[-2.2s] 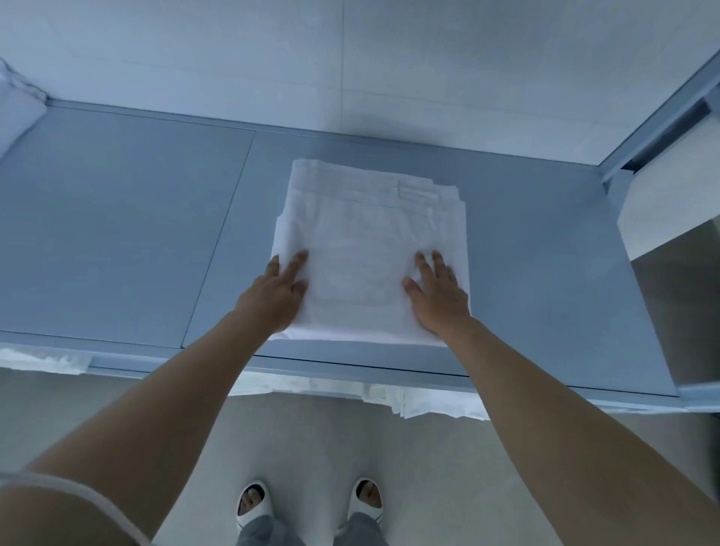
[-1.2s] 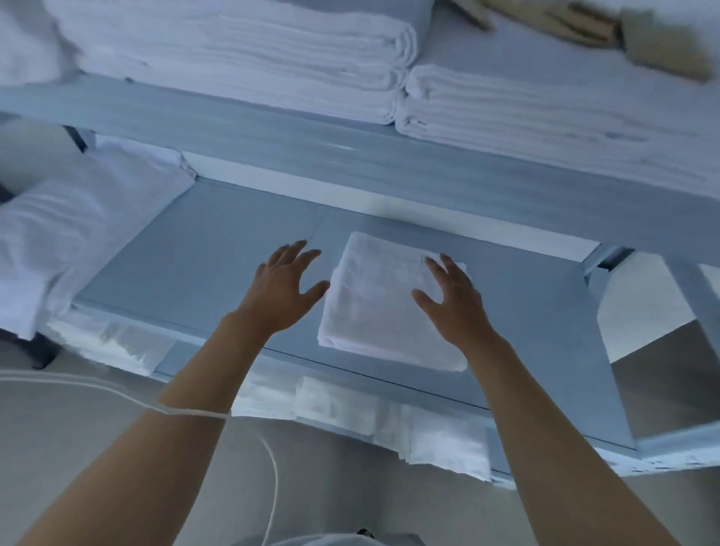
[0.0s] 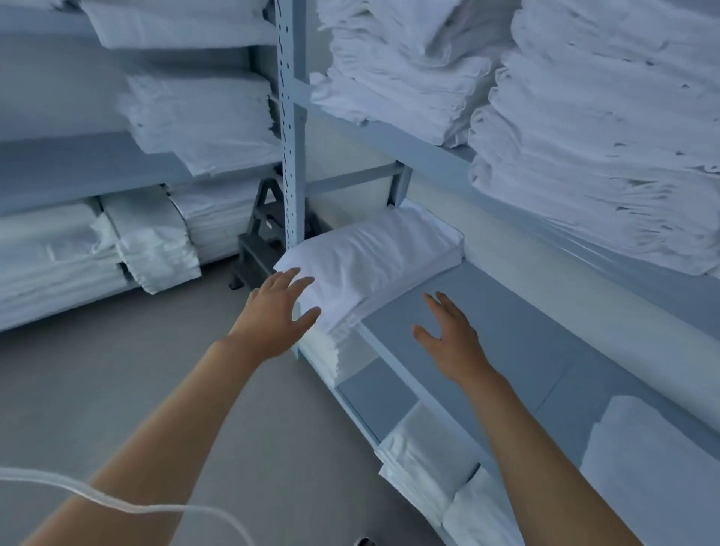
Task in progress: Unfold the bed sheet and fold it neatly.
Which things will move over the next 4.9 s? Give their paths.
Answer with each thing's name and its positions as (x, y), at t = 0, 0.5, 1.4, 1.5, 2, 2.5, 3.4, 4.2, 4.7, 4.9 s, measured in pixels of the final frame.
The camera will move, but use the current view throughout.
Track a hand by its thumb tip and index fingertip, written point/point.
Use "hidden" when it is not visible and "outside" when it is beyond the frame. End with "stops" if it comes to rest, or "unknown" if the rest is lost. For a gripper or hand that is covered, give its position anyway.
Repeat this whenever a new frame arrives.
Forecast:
white bed sheet: (369, 261) (369, 261) (369, 261) (369, 261) (369, 261) (369, 261) (366, 259) (370, 251) (373, 225) (349, 238)
left hand: (319, 308)/(312, 276) (302, 262)/(294, 240) (294, 232)/(300, 217) (295, 235)/(303, 221) (309, 269)/(320, 258) (326, 282)/(337, 272) (311, 285)/(326, 272) (295, 261)/(311, 251) (299, 193)/(321, 190) (271, 201)/(297, 193)
right hand: (417, 326)/(430, 295) (371, 273)/(378, 252) (342, 260)/(357, 246) (342, 267)/(358, 256) (340, 291)/(356, 281) (351, 295)/(357, 296) (344, 271)/(361, 272) (353, 267)/(347, 251) (369, 222)/(364, 208) (338, 241)/(338, 229)

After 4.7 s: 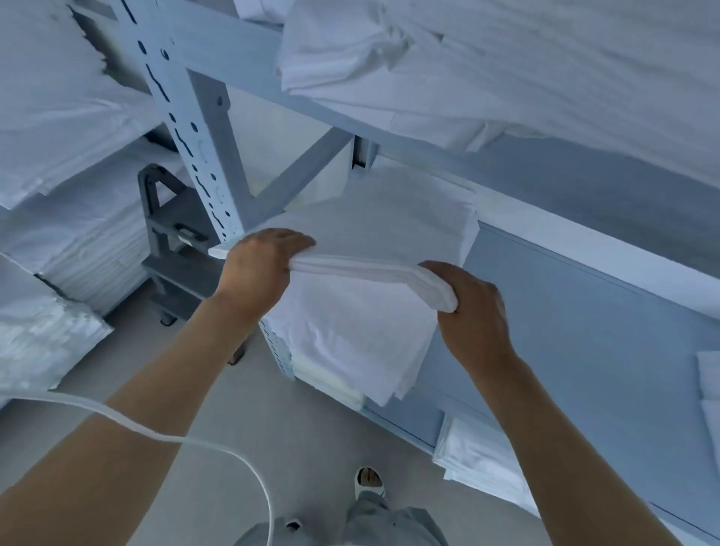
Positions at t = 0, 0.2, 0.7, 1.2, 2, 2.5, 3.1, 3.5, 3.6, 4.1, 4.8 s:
white bed sheet: (377, 234) (358, 277) (364, 282) (390, 259) (397, 237) (384, 260) (381, 261) (386, 253) (385, 254) (389, 255) (386, 287)
left hand: (272, 263)/(309, 239) (235, 317)/(283, 283) (256, 308)/(292, 300) (331, 239)/(355, 230) (368, 172)/(385, 161) (359, 247)/(354, 229) (350, 252)/(334, 234) (332, 263)/(309, 247) (332, 263)/(308, 247) (330, 256)/(308, 251) (329, 312)/(305, 304)
right hand: (442, 296)/(421, 268) (427, 382)/(415, 354) (410, 367)/(415, 383) (446, 283)/(454, 267) (462, 202)/(463, 189) (415, 249)/(419, 234) (419, 265)/(425, 247) (416, 295)/(429, 281) (415, 301)/(430, 288) (427, 307)/(434, 318) (441, 348)/(446, 357)

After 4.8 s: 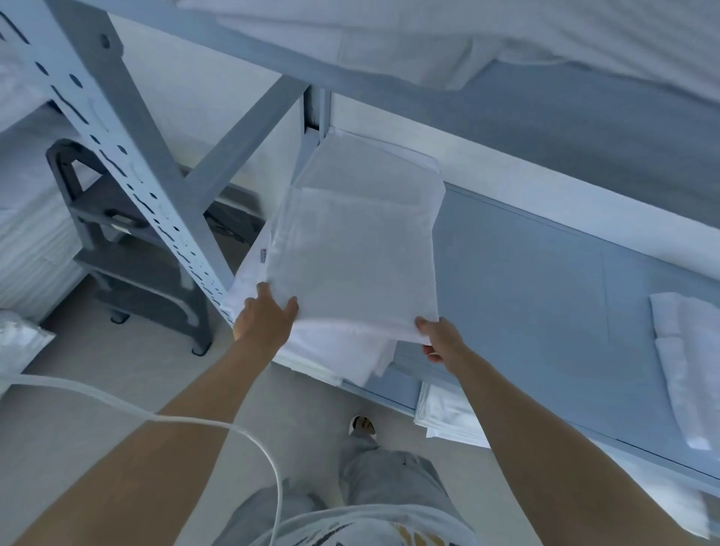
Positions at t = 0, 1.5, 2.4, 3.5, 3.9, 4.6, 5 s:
white bed sheet: (354, 261) (361, 266) (403, 317) outside outside outside outside
left hand: (294, 296)/(267, 290) (309, 248)/(286, 250) (356, 285)/(334, 286) outside/(674, 399) outside outside outside
right hand: (417, 321)/(422, 329) (400, 268)/(422, 258) (452, 327)/(478, 321) outside outside outside outside

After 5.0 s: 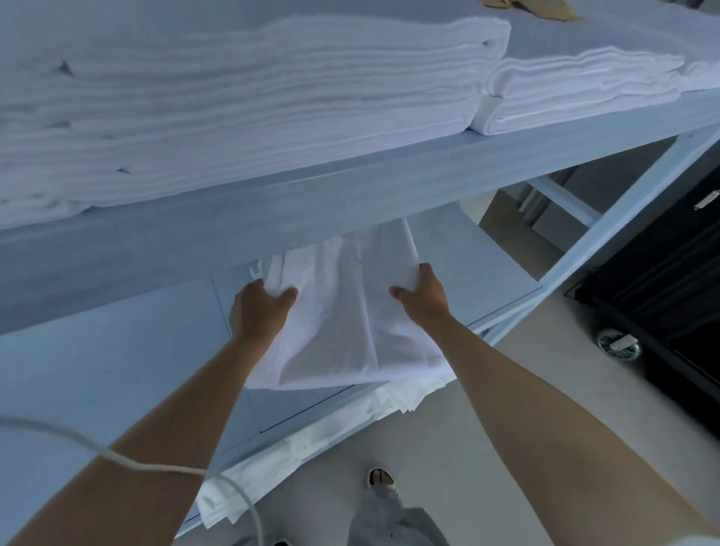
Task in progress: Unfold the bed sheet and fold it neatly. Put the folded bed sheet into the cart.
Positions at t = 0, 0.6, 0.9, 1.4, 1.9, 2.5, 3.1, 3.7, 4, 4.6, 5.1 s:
folded white bed sheet: (361, 255) (361, 255) (361, 255) (361, 255) (357, 372) (368, 408) (374, 414) (375, 441) (384, 470) (443, 487) (517, 538)
white bed sheet: (344, 304) (363, 285) (368, 290) (363, 302) (362, 306) (369, 317) (372, 317) (384, 335) (410, 359) (529, 408) (694, 502)
left hand: (294, 290)/(276, 305) (306, 267)/(282, 271) (305, 277)/(292, 275) (320, 307)/(288, 324) (332, 316)/(301, 330) (349, 349)/(315, 362) (342, 326)/(325, 357) (355, 346)/(331, 367) (378, 363)/(351, 378) (485, 379)/(445, 370) (635, 441)/(569, 409)
right hand: (393, 290)/(413, 280) (388, 240)/(391, 234) (395, 235)/(398, 230) (400, 275)/(413, 268) (400, 286)/(414, 281) (421, 319)/(434, 308) (407, 301)/(417, 302) (424, 327)/(433, 324) (452, 357)/(463, 350) (585, 436)/(605, 439) outside

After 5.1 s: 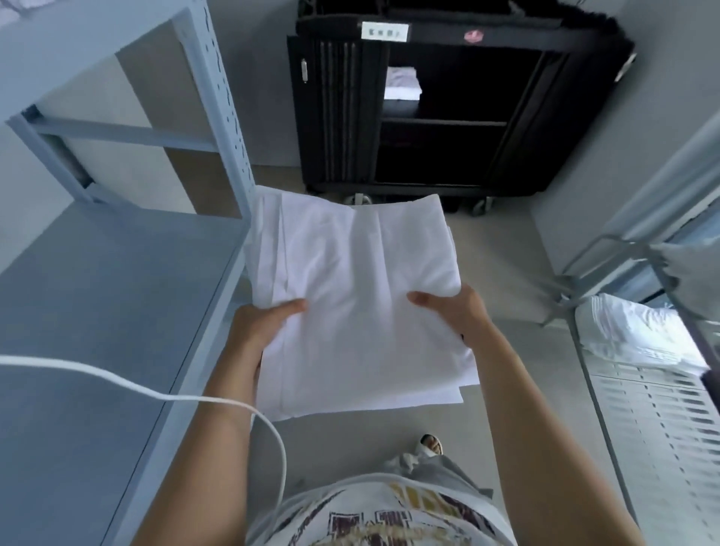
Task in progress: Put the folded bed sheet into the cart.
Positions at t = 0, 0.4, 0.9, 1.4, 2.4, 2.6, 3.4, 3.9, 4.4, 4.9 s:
folded white bed sheet: (362, 399) (434, 368) (506, 328) (543, 306) (548, 212) (552, 204) (559, 167) (522, 147) (495, 138) (487, 128)
white bed sheet: (360, 302) (434, 275) (510, 250) (564, 233) (571, 155) (571, 149) (555, 123) (515, 106) (489, 105) (486, 94)
left hand: (305, 302)/(277, 313) (390, 273)/(359, 287) (472, 241)/(446, 254) (527, 223)/(502, 234) (543, 144)/(522, 152) (545, 138)/(526, 147) (537, 117)/(520, 128) (500, 101)/(485, 112) (473, 99)/(461, 110) (468, 90)/(459, 100)
right hand: (408, 294)/(430, 292) (484, 270)/(494, 273) (556, 244)/(561, 249) (613, 235)/(620, 242) (610, 155)/(621, 166) (608, 149)/(619, 160) (584, 118)/(585, 128) (540, 102)/(545, 112) (510, 101)/(515, 111) (509, 90)/(508, 93)

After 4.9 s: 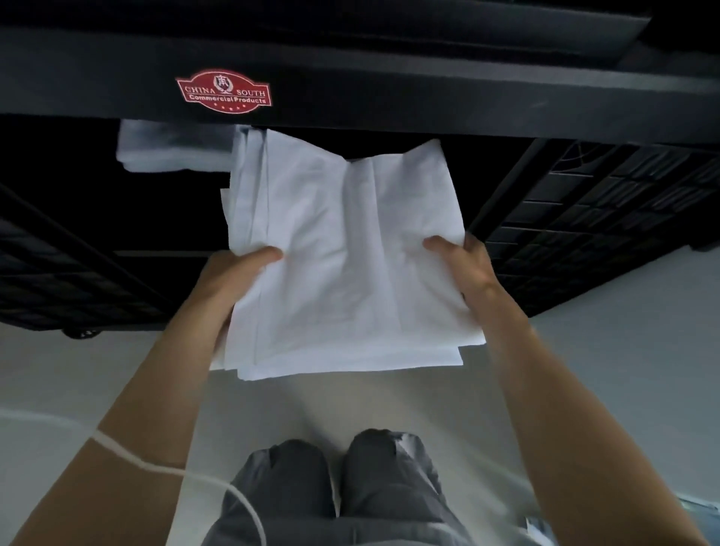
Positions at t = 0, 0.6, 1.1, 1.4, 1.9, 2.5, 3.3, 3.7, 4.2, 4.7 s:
folded white bed sheet: (353, 359) (352, 281) (353, 279) (361, 286) (348, 288) (348, 269) (359, 213) (362, 201) (364, 208) (364, 208)
white bed sheet: (351, 253) (352, 221) (348, 234) (339, 251) (339, 258) (341, 245) (357, 184) (361, 171) stops
left hand: (281, 254)/(266, 267) (304, 199)/(287, 198) (308, 217)/(313, 185) (346, 307)/(346, 251) (324, 294)/(334, 253) (313, 263)/(334, 239) (325, 215)/(345, 185) (329, 203)/(350, 171) (359, 214)/(353, 177) (355, 213)/(352, 177)
right hand: (425, 244)/(428, 239) (409, 199)/(430, 195) (407, 200)/(401, 184) (404, 225)/(393, 211) (371, 298)/(362, 260) (363, 266)/(368, 235) (378, 217)/(372, 182) (377, 205)/(372, 168) (368, 214)/(371, 172) (368, 215)/(375, 175)

